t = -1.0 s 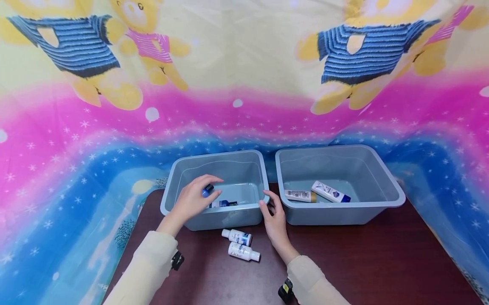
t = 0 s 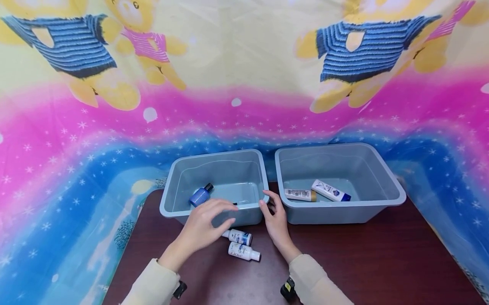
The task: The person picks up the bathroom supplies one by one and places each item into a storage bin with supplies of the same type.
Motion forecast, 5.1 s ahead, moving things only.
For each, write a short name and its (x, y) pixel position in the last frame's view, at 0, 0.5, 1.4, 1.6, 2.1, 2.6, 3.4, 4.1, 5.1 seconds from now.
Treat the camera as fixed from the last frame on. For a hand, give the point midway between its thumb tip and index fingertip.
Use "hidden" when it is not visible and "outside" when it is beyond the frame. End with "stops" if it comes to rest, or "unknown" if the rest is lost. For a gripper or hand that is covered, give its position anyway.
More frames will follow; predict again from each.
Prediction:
left hand: (239, 217) (241, 233) (247, 250) (248, 251) (249, 253) (250, 255) (250, 258) stops

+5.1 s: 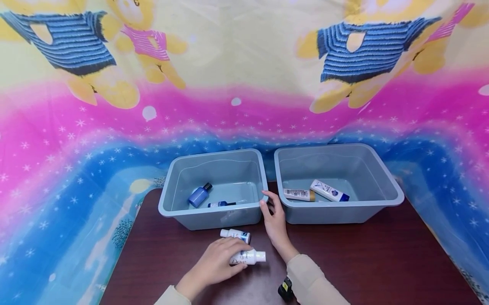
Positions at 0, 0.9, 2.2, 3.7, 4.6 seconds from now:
small white bottle: (248, 257) (235, 240) (226, 209) (224, 191) (225, 185)
left hand: (251, 258) (239, 240) (230, 209) (227, 191) (228, 184)

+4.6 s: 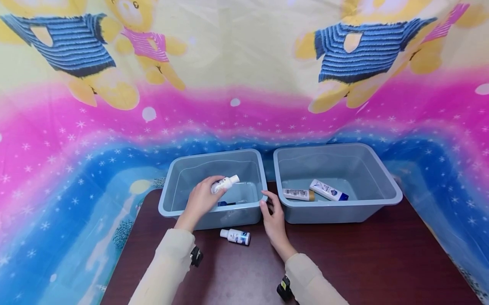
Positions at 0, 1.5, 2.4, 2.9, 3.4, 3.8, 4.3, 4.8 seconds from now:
small white bottle: (224, 185) (224, 183) (236, 191) stops
left hand: (228, 184) (228, 183) (229, 182) (229, 186) (227, 188) (228, 195) (231, 207) (234, 218)

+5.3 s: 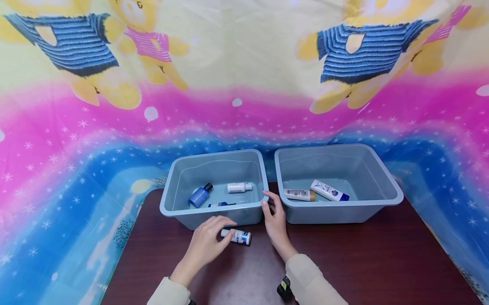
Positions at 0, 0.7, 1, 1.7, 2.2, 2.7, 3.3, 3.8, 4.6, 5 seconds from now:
white bottle with blue label: (237, 236) (238, 237) (238, 237) (238, 238) (238, 237) (238, 237) (237, 239) (236, 241) (232, 242) (227, 238)
left hand: (237, 229) (243, 240) (244, 240) (246, 237) (245, 238) (243, 237) (242, 239) (241, 242) (237, 242) (232, 239)

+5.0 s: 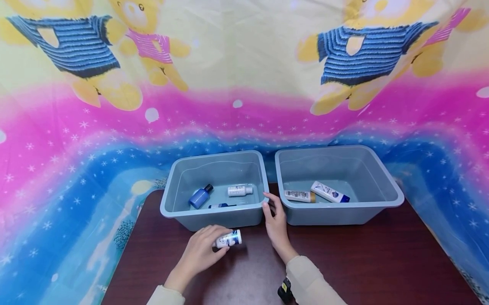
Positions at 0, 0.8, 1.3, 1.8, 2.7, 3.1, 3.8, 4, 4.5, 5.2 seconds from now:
white bottle with blue label: (227, 240) (221, 235) (222, 230) (222, 219) (219, 200) (218, 195) (217, 186) (217, 184) (216, 184) (218, 188)
left hand: (232, 241) (226, 236) (226, 231) (227, 219) (223, 202) (224, 196) (222, 187) (222, 185) (221, 185) (223, 189)

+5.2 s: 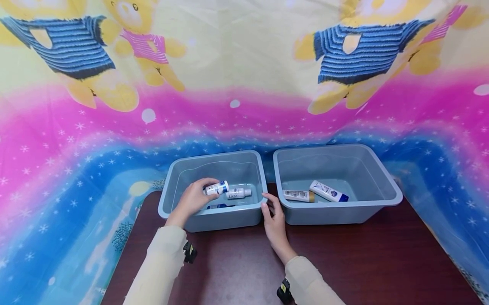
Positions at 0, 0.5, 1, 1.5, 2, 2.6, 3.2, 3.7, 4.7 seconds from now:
left hand: (221, 189) (225, 193) (226, 192) (225, 192) (224, 188) (226, 188) (222, 190) (226, 197) (230, 222)
right hand: (265, 199) (265, 199) (265, 199) (265, 199) (265, 199) (265, 199) (266, 198) (268, 200) (286, 220)

